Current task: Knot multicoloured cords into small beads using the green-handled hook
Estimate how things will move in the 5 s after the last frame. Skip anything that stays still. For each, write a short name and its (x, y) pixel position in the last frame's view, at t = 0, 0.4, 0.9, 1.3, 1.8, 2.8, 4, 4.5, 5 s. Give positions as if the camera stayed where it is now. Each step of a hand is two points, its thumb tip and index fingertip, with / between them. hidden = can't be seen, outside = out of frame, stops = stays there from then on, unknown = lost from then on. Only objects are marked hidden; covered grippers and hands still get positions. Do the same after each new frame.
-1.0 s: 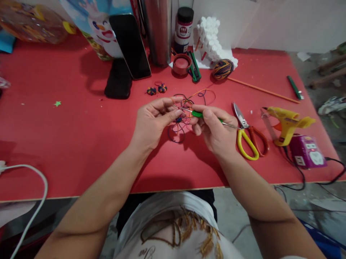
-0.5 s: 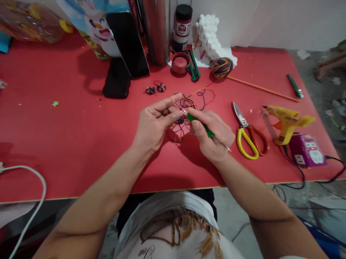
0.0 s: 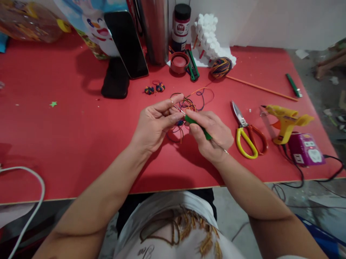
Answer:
green-handled crochet hook: (198, 127) (206, 125) (215, 127) (204, 121) (207, 114) (206, 120) (218, 125) (222, 127) (214, 118)
multicoloured knotted bead with trailing cord: (180, 122) (169, 123) (156, 126) (178, 130) (186, 126) (180, 125) (162, 135) (167, 138) (175, 131)
left hand: (190, 114)/(184, 97) (180, 113)/(181, 95) (168, 118)/(177, 108) (188, 120)/(190, 106) (191, 124)/(189, 103) (185, 122)/(186, 101) (169, 137)/(185, 127) (174, 138)/(187, 130) (185, 124)/(195, 119)
right hand: (191, 126)/(184, 112) (198, 121)/(188, 111) (204, 121)/(195, 118) (202, 111)/(192, 109) (204, 106)/(195, 106) (198, 114)/(189, 109) (206, 120)/(200, 121) (209, 122)/(202, 123) (207, 108)/(199, 110)

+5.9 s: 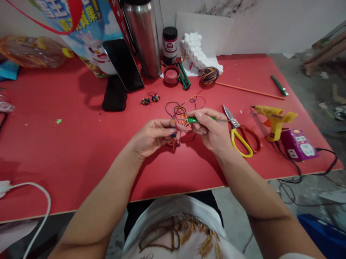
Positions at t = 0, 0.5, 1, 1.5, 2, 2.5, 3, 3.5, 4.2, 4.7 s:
green-handled crochet hook: (202, 120) (201, 120) (202, 121) (201, 120) (198, 122) (196, 123) (196, 124) (197, 124) (201, 119) (197, 124)
left hand: (179, 131)/(184, 128) (179, 129)/(185, 128) (178, 129)/(185, 127) (178, 129)/(185, 128) (177, 129)/(184, 126) (176, 128)/(184, 129) (173, 126)/(184, 133) (177, 123)/(186, 132) (183, 127)/(184, 114) (184, 127)/(186, 122)
right hand: (194, 113)/(190, 115) (193, 113)/(189, 115) (195, 112)/(190, 116) (194, 113)/(190, 115) (191, 115)/(186, 116) (189, 115)/(183, 118) (187, 116)/(183, 122) (190, 113)/(184, 121) (197, 106)/(191, 113) (187, 120)/(188, 116)

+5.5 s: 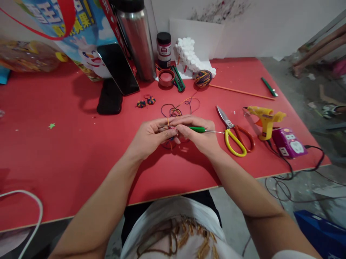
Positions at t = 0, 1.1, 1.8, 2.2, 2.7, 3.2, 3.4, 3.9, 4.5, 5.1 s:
green-handled crochet hook: (194, 129) (195, 127) (197, 121) (196, 122) (199, 120) (199, 120) (199, 121) (199, 127) (200, 124) (195, 130)
multicoloured knotted bead with trailing cord: (175, 133) (175, 129) (171, 124) (171, 125) (174, 126) (175, 127) (175, 126) (178, 126) (179, 124) (174, 128)
left hand: (183, 134)/(184, 122) (182, 137)/(179, 114) (176, 127)/(174, 117) (174, 125)/(170, 122) (177, 127)/(174, 121) (172, 127)/(173, 124) (170, 130)/(172, 127) (176, 129)/(175, 125) (168, 128)/(177, 122) (170, 124)/(176, 122)
right hand: (176, 126)/(173, 126) (178, 124)/(175, 122) (187, 115)/(183, 117) (186, 115)/(182, 120) (188, 114)/(185, 117) (189, 112)/(185, 116) (188, 113)/(185, 114) (179, 126)/(181, 118) (180, 124)/(182, 116) (177, 129)/(176, 122)

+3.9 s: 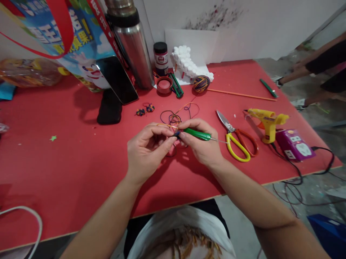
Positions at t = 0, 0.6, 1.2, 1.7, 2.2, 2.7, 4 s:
left hand: (175, 138)/(174, 135) (167, 136)/(176, 130) (169, 133)/(174, 131) (180, 138)/(174, 125) (176, 133)/(172, 126) (177, 137)/(174, 133) (176, 136)/(173, 125)
right hand: (178, 135)/(180, 126) (179, 132)/(181, 124) (176, 137)/(175, 130) (176, 133)/(176, 126) (186, 128)/(177, 126) (177, 136)/(177, 133) (187, 125)/(189, 127)

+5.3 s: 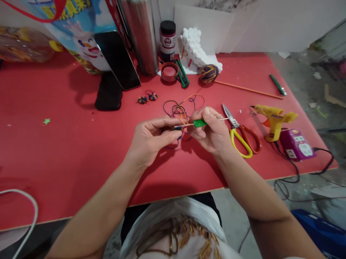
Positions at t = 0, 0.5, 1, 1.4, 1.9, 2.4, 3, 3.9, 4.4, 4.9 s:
green-handled crochet hook: (204, 122) (212, 126) (214, 123) (213, 122) (212, 122) (207, 127) (191, 148) (201, 143) (213, 132) (214, 129)
multicoloured knotted bead with trailing cord: (178, 129) (177, 129) (174, 126) (173, 125) (173, 123) (172, 121) (173, 120) (170, 118) (173, 123) (174, 123)
left hand: (184, 133)/(182, 121) (182, 132)/(184, 126) (180, 129)/(177, 122) (179, 129)/(176, 121) (176, 126)/(178, 120) (177, 124)/(173, 112) (174, 121)/(174, 116) (172, 117)/(174, 109) (176, 121)/(179, 119) (177, 120)/(177, 117)
right hand: (204, 106)/(196, 119) (207, 113)/(201, 125) (211, 107)/(204, 120) (210, 106)/(205, 118) (208, 107)/(202, 119) (202, 116)/(194, 120) (176, 144)/(174, 130) (184, 136)/(179, 128) (204, 119)/(193, 125) (208, 115)/(196, 122)

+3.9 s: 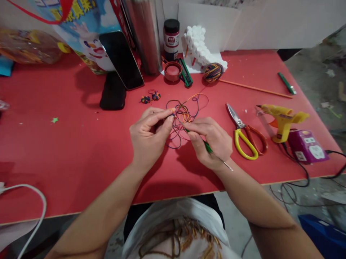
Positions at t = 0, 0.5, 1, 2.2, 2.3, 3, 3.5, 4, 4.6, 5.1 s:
green-handled crochet hook: (204, 143) (216, 132) (218, 130) (207, 125) (206, 127) (204, 131) (204, 125) (205, 126) (199, 134) (201, 131)
multicoloured knotted bead with trailing cord: (173, 117) (176, 123) (177, 122) (178, 126) (179, 128) (181, 133) (177, 123) (181, 130) (181, 129) (176, 132)
left hand: (175, 117)/(177, 109) (178, 120)/(181, 119) (179, 120)/(180, 117) (186, 126)/(180, 112) (187, 127)/(181, 112) (189, 130)/(183, 114) (186, 127)/(181, 110) (190, 128)/(182, 113) (188, 124)/(175, 108) (184, 126)/(176, 107)
right hand: (186, 136)/(181, 128) (208, 119)/(196, 124) (211, 115)/(199, 122) (207, 112)/(195, 118) (206, 114)/(194, 118) (197, 123)/(190, 125) (200, 114)/(191, 117) (202, 115)/(194, 118) (191, 124)/(184, 122) (195, 125)/(187, 118)

